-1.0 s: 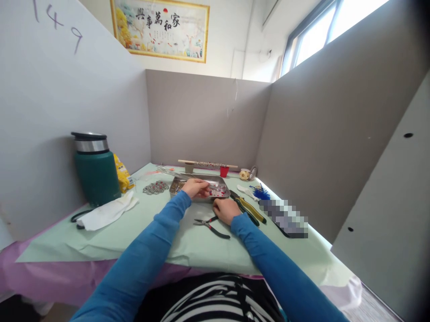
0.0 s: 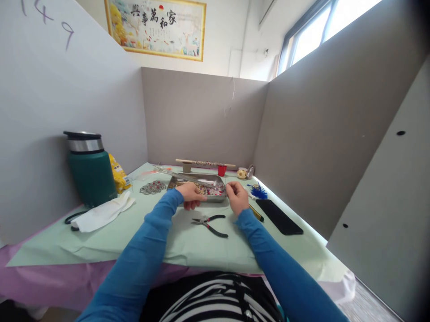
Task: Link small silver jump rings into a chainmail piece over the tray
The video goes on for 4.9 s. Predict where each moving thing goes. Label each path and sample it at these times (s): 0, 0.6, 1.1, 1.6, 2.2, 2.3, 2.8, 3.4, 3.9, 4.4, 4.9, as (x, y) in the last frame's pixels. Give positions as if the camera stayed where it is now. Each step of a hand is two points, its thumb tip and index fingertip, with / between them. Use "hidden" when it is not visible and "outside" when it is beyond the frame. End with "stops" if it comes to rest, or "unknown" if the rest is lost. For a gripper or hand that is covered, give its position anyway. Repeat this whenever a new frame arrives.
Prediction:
small black-handled pliers: (207, 223) (207, 223) (207, 223) (207, 223) (206, 225) (206, 225) (219, 199) (217, 195) stops
small silver chainmail piece: (206, 198) (210, 182) (208, 181) (212, 187) (206, 181) stops
left hand: (209, 200)/(200, 206) (210, 178)/(212, 180) (207, 175)/(209, 176) (215, 185)/(211, 186) (208, 178)/(206, 179) (208, 178)/(206, 179) (206, 177)/(205, 180) (206, 181)/(205, 183) stops
right hand: (227, 185)/(227, 188) (213, 194)/(215, 199) (214, 194)/(213, 197) (217, 191)/(216, 196) (206, 234)/(210, 223) (208, 232)/(210, 222) (219, 194)/(217, 199) (215, 198)/(213, 199) stops

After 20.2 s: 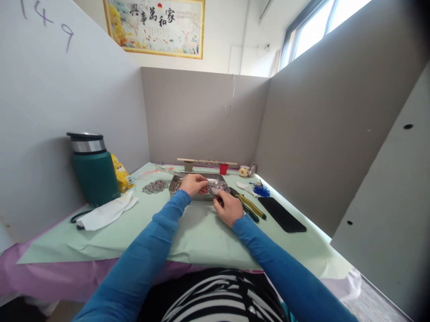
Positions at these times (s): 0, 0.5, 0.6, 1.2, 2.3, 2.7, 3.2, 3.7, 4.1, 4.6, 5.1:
small black-handled pliers: (217, 196) (218, 196) (218, 196) (219, 195) (218, 196) (217, 196) (217, 196) (218, 196) (202, 213) (200, 227) (200, 227)
small silver chainmail piece: (208, 183) (208, 183) (208, 183) (208, 182) (207, 184) (208, 184) (208, 185) (206, 183) (204, 179) (207, 181) (216, 188)
left hand: (210, 183)/(209, 183) (210, 181)/(209, 182) (210, 181)/(209, 181) (210, 180)/(207, 180) (210, 182)/(208, 182) (211, 182)/(209, 183) (210, 185)/(209, 184) (208, 181)/(207, 181) (207, 177)/(204, 179) (209, 178)/(206, 180) (218, 188)/(216, 189)
right hand: (216, 200)/(217, 200) (217, 199)/(217, 199) (217, 199)/(217, 199) (217, 197)/(217, 200) (217, 199)/(218, 199) (216, 200)/(217, 198) (216, 200)/(217, 199) (216, 199)/(217, 199) (205, 219)/(202, 212) (212, 199)/(209, 203) (217, 191)/(216, 195)

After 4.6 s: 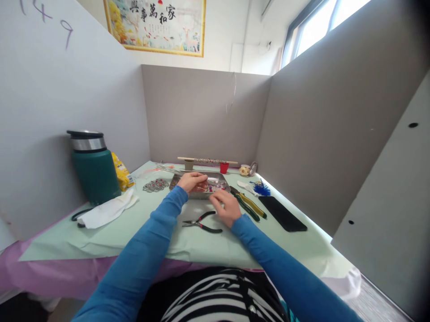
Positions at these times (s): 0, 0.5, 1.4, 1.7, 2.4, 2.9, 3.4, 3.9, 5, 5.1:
small silver chainmail piece: (207, 180) (216, 187) (206, 180) (205, 172) (215, 186) (218, 186) stops
left hand: (209, 177)/(206, 179) (219, 187)/(216, 188) (211, 179)/(207, 179) (206, 169)/(204, 169) (216, 185)/(214, 185) (219, 185)/(216, 184) (219, 187)/(218, 187) (218, 186)/(217, 187) (217, 190)/(219, 189) (218, 193)/(220, 189)
right hand: (213, 198)/(209, 201) (217, 190)/(217, 194) (206, 207)/(206, 208) (209, 203)/(209, 206) (233, 182)/(234, 182) (221, 188)/(222, 188) (220, 189)/(220, 191) stops

